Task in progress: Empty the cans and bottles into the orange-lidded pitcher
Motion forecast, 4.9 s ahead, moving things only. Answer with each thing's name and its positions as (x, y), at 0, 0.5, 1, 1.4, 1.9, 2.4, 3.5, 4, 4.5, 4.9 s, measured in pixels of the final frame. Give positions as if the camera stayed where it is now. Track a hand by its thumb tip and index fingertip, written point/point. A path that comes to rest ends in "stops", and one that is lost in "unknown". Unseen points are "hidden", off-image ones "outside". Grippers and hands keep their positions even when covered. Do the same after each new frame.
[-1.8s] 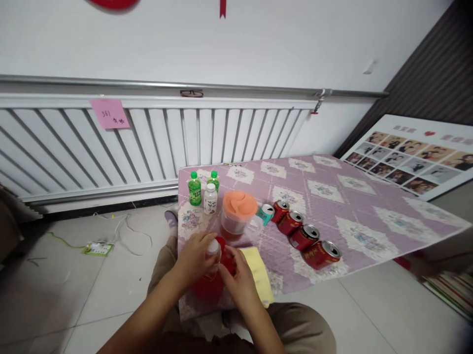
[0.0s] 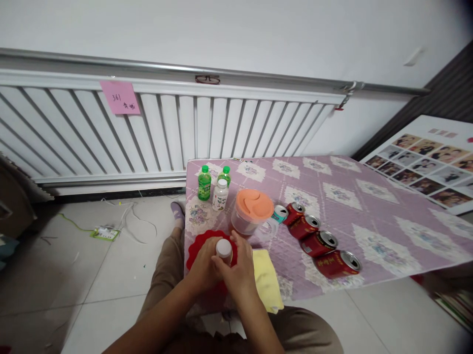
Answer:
small clear plastic bottle: (222, 260) (223, 260) (223, 257) (222, 257) (218, 252) (216, 250) stops
white bottle cap: (223, 248) (225, 247) (243, 245) (284, 263) (281, 273) (279, 274) (279, 274) hidden hidden hidden
clear pitcher with orange lid: (251, 212) (251, 212) (251, 212) (251, 212) (251, 212) (251, 212) (279, 238) (275, 245) (271, 252) (262, 252)
left hand: (227, 259)/(227, 245) (227, 260)/(227, 244) (226, 264)/(224, 240) (225, 265)/(222, 240) (222, 259)/(219, 236) (220, 257)/(215, 234) stops
right hand: (219, 253)/(231, 232) (220, 253)/(232, 231) (238, 249)/(242, 241) (279, 259)/(281, 263) (284, 266)/(284, 266) (279, 227)/(278, 223) (308, 250)/(307, 261) unknown

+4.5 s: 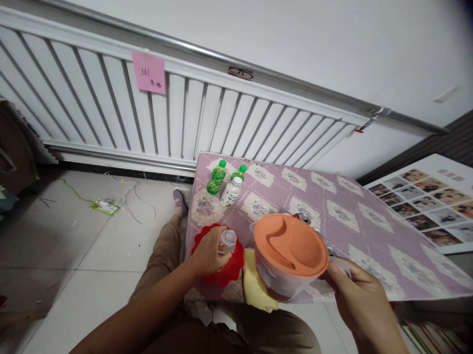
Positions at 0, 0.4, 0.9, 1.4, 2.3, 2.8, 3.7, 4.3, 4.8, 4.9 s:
clear pitcher with orange lid: (287, 258) (281, 256) (275, 251) (274, 250) (274, 249) (275, 249) (276, 247) stops
right hand: (319, 259)/(322, 268) (307, 253)/(310, 259) (297, 244)/(302, 250) (289, 241)/(298, 247) (286, 237)/(292, 242) (285, 235)/(292, 240) (287, 232)/(298, 242) stops

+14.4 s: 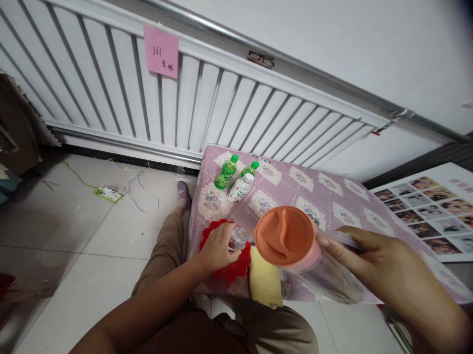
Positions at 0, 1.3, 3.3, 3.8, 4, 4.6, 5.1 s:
white bottle cap: hidden hidden (288, 277) (288, 277) (288, 277) (292, 279) (301, 280)
clear pitcher with orange lid: (305, 254) (304, 253) (293, 217) (275, 217) stops
right hand: (318, 238)/(327, 247) (316, 238)/(324, 247) (329, 226)/(324, 237) (302, 226)/(294, 235) (304, 231)/(294, 232) (287, 280)/(292, 271) (290, 277)/(292, 271)

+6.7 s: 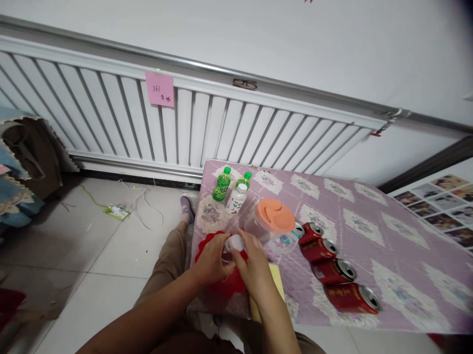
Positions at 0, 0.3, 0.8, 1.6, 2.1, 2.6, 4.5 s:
folded yellow cloth: (275, 282) (275, 282) (275, 282) (275, 282) (275, 282) (275, 282) (268, 273)
right hand: (234, 247)/(232, 230) (233, 248)/(228, 233) (228, 247)/(235, 238) (229, 249)/(237, 238) (228, 252)/(237, 239) (227, 251)/(236, 237) (271, 279)/(273, 255)

